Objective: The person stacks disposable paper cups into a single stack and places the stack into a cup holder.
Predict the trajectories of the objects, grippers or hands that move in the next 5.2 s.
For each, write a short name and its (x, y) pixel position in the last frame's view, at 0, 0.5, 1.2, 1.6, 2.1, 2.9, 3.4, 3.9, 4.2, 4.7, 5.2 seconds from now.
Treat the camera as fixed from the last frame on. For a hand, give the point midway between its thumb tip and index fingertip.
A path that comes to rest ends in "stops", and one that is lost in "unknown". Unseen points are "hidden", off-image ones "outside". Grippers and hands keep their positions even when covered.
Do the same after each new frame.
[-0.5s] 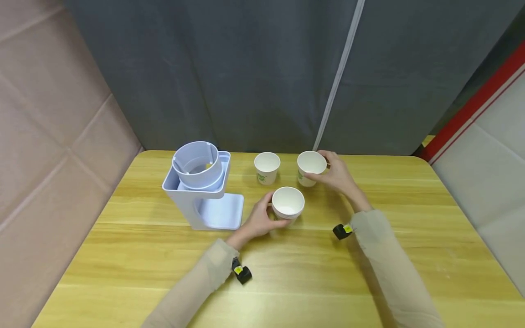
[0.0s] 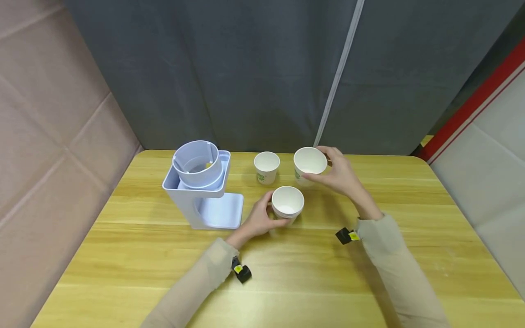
white paper cup with green logo: (309, 166) (305, 169) (298, 184) (292, 190) (290, 195) (288, 199) (288, 199) (287, 200) (288, 201) (288, 200) hidden
right hand: (310, 164) (307, 168) (299, 184) (293, 190) (290, 196) (288, 201) (288, 202) (294, 185) (296, 175) (289, 162) unknown

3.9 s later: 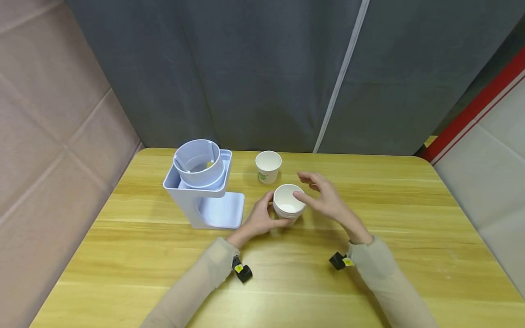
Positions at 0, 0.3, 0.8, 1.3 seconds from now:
right hand: (296, 185) (298, 175) (291, 162) unknown

